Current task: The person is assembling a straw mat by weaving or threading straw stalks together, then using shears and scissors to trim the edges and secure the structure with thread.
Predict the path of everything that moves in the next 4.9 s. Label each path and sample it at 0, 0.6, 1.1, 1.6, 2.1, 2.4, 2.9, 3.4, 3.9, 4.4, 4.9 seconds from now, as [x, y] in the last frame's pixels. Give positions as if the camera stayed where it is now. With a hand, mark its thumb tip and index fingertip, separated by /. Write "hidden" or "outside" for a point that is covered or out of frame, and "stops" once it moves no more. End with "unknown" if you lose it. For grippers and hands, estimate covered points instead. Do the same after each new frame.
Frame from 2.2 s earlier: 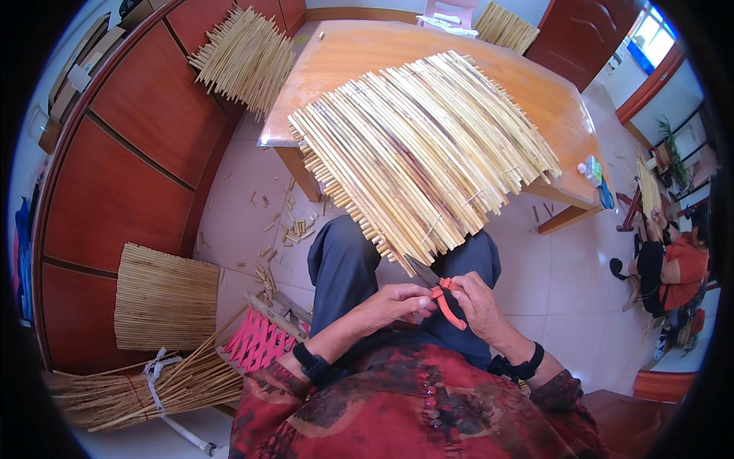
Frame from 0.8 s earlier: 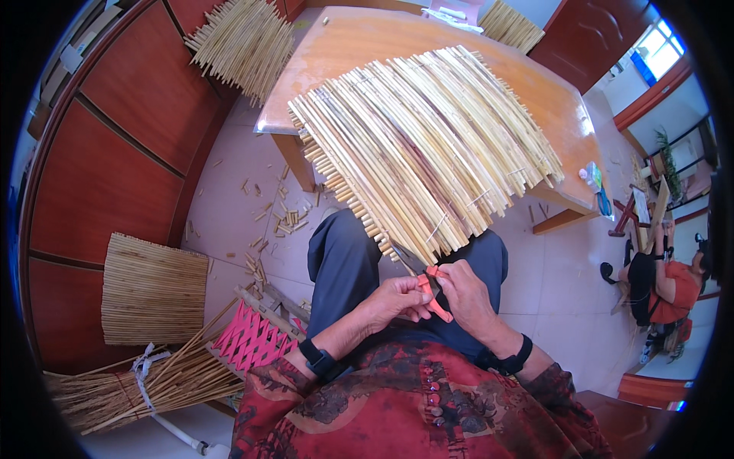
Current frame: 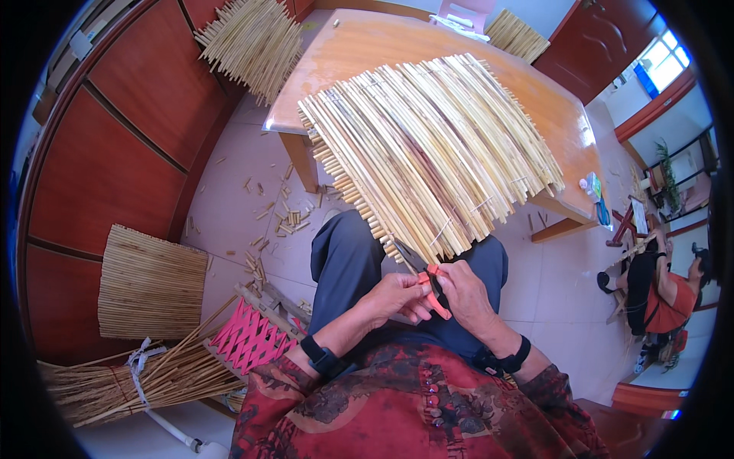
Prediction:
orange-handled shears: [427, 277] [425, 269] [427, 265] [444, 262] [443, 268] [425, 279] [421, 272] [417, 264] [418, 262] [420, 257] [471, 197]
left hand: [428, 287]/[431, 295] [418, 285]/[412, 293] [416, 261]/[420, 247] [414, 251]/[415, 235] [428, 287]/[433, 288] [430, 287]/[433, 292] [422, 281]/[427, 289] [419, 276]/[425, 284] [412, 271]/[418, 275] [402, 246]/[405, 236] [414, 234]/[416, 225]
right hand: [441, 282]/[442, 268] [438, 295]/[444, 268] [437, 288]/[445, 265] [458, 278]/[463, 259] [443, 288]/[452, 267] [427, 298]/[437, 276] [420, 298]/[433, 269] [420, 290]/[434, 266] [420, 287]/[433, 264] [428, 277]/[437, 259] [452, 216]/[465, 201]

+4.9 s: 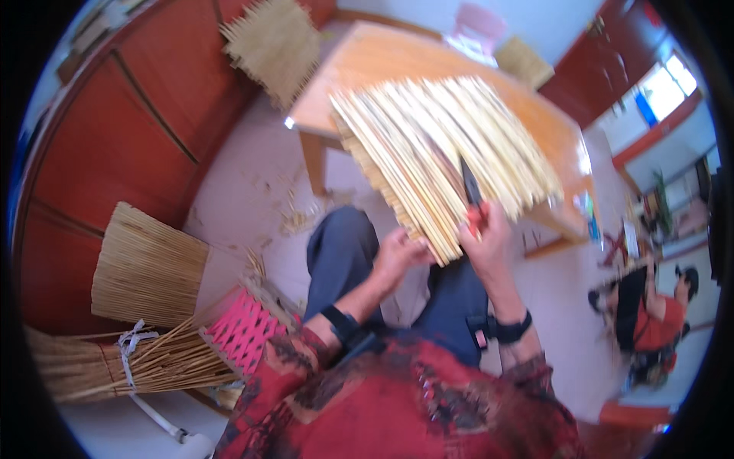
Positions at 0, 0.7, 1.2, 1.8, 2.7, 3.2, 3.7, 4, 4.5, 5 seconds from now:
orange-handled shears: [474, 204] [440, 259] [428, 265] [416, 263] [411, 259] [412, 253] [428, 260] [431, 259] [431, 264] [455, 258]
left hand: [417, 238]/[419, 230] [407, 238]/[409, 233] [427, 274]/[429, 281] [412, 269]/[413, 283] [404, 259]/[408, 272] [395, 200]/[400, 212] [420, 218]/[420, 222] [426, 220]/[422, 225] [429, 224]/[428, 228] [445, 218]/[447, 220]
right hand: [456, 220]/[468, 208] [444, 278]/[453, 264] [424, 285]/[437, 271] [408, 289]/[428, 267] [405, 282]/[422, 271] [407, 276]/[426, 267] [422, 278]/[438, 276] [420, 277]/[437, 278] [419, 277]/[434, 281] [446, 271]/[461, 277]

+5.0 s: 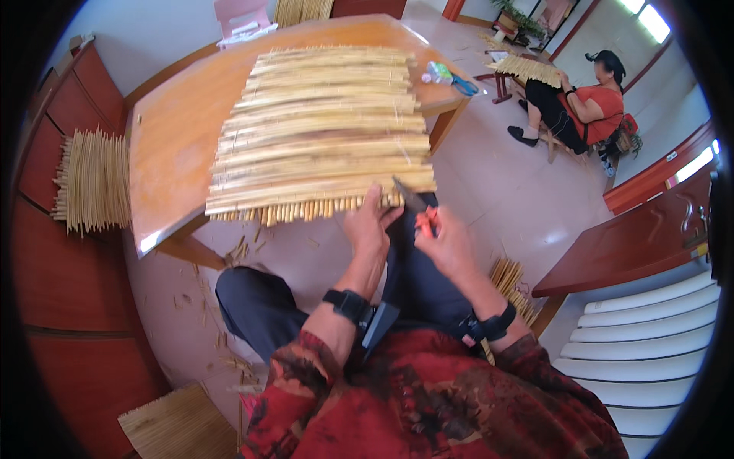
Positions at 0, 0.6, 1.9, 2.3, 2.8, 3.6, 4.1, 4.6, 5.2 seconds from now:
large straw mat with uneven edges: [325, 132] [345, 122] [349, 123] [349, 123] [349, 123] [356, 115] [332, 112] [317, 127] [283, 163]
orange-handled shears: [419, 209] [503, 165] [437, 217] [433, 216] [434, 212] [463, 169] [461, 179] [461, 122] [430, 97]
left hand: [378, 185]/[377, 183] [388, 185]/[382, 190] [429, 234]/[431, 231] [428, 235]/[431, 236] [389, 201]/[394, 217] [397, 179]/[396, 189] [337, 184]/[330, 182] [300, 209]/[298, 205] [328, 239]/[330, 229]
right hand: [423, 225]/[437, 218] [484, 199]/[489, 193] [436, 237]/[437, 228] [425, 252]/[437, 224] [429, 244]/[440, 223] [453, 200]/[457, 187] [459, 205]/[457, 194] [448, 144]/[449, 138] [424, 106]/[429, 102]

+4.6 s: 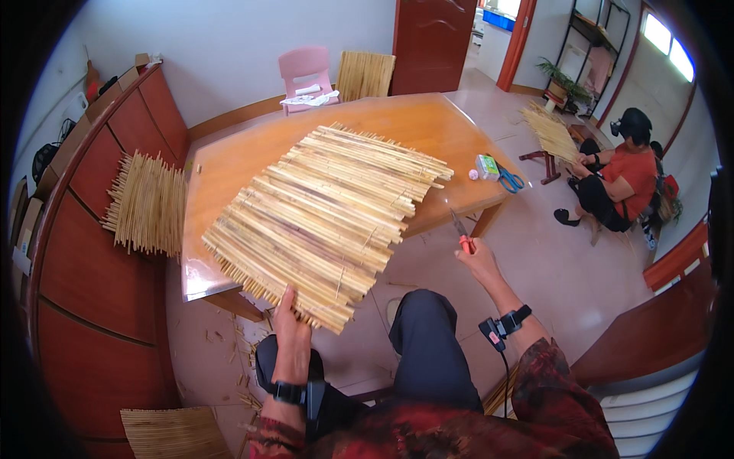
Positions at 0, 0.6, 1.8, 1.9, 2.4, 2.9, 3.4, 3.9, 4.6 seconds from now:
large straw mat with uneven edges: [321, 220] [273, 254] [266, 258] [265, 258] [265, 259] [258, 266] [263, 266] [262, 264] [211, 237]
orange-handled shears: [461, 232] [444, 195] [440, 190] stops
needle with white thread: hidden [340, 320] [353, 326] [357, 325] [361, 304] [328, 294] [309, 287] [322, 306] [282, 329]
left hand: [286, 295]/[291, 288] [296, 328]/[305, 318] [314, 331]/[327, 327] [315, 330]/[327, 327] [311, 326]/[323, 323] [291, 328]/[298, 320] [304, 344]/[308, 333] [326, 329]/[319, 316] [286, 337]/[286, 324]
right hand: [456, 251]/[462, 243] [444, 202]/[452, 198] [355, 332]/[355, 326] [362, 330]/[362, 325] [369, 299]/[373, 296] [320, 287]/[322, 285] [304, 290]/[302, 292] [320, 303]/[318, 301] [295, 335]/[285, 328]

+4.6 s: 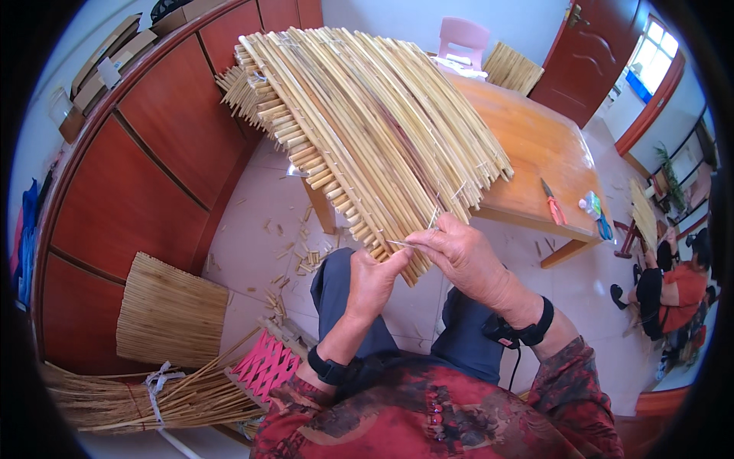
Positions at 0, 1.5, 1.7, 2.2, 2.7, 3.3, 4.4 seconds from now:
large straw mat with uneven edges: [378, 132] [378, 152] [376, 149] [407, 128] [602, 131] [606, 211] [545, 174]
needle with white thread: [403, 243] [384, 258] [387, 259] [423, 258] hidden hidden [491, 256]
left hand: [408, 251]/[410, 240] [395, 266]/[395, 258] [398, 267]/[398, 258] [427, 270]/[428, 258] [506, 282]/[515, 251] [526, 320]/[541, 283] [497, 230]/[517, 200]
right hand: [422, 252]/[416, 241] [410, 266]/[400, 254] [412, 268]/[405, 257] [451, 271]/[439, 258] [590, 241]/[578, 214] [604, 304]/[588, 271] [514, 228]/[515, 207]

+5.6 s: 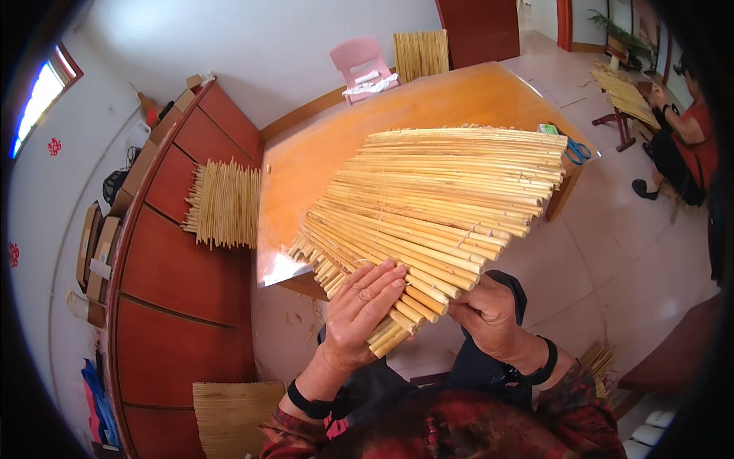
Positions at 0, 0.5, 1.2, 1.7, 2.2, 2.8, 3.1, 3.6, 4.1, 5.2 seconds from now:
large straw mat with uneven edges: [424, 218] [430, 222] [430, 221] [432, 225] [434, 228] [432, 229] [431, 230] [433, 227] [421, 238] [405, 238]
left hand: [416, 325]/[400, 282] [421, 328]/[408, 289] [423, 330]/[409, 291] [411, 323]/[410, 297] [409, 324]/[410, 302] [410, 333]/[409, 303] [410, 333]/[407, 303] [402, 330]/[401, 304] [409, 346]/[412, 308] [396, 336]/[402, 310]
right hand: [444, 308]/[440, 297] [452, 322]/[445, 307] [452, 316]/[448, 302] [463, 324]/[455, 312] [461, 329]/[452, 316] [450, 331]/[443, 313] [447, 331]/[440, 313] [435, 328]/[428, 315] [442, 328]/[436, 332] [427, 315]/[425, 323]

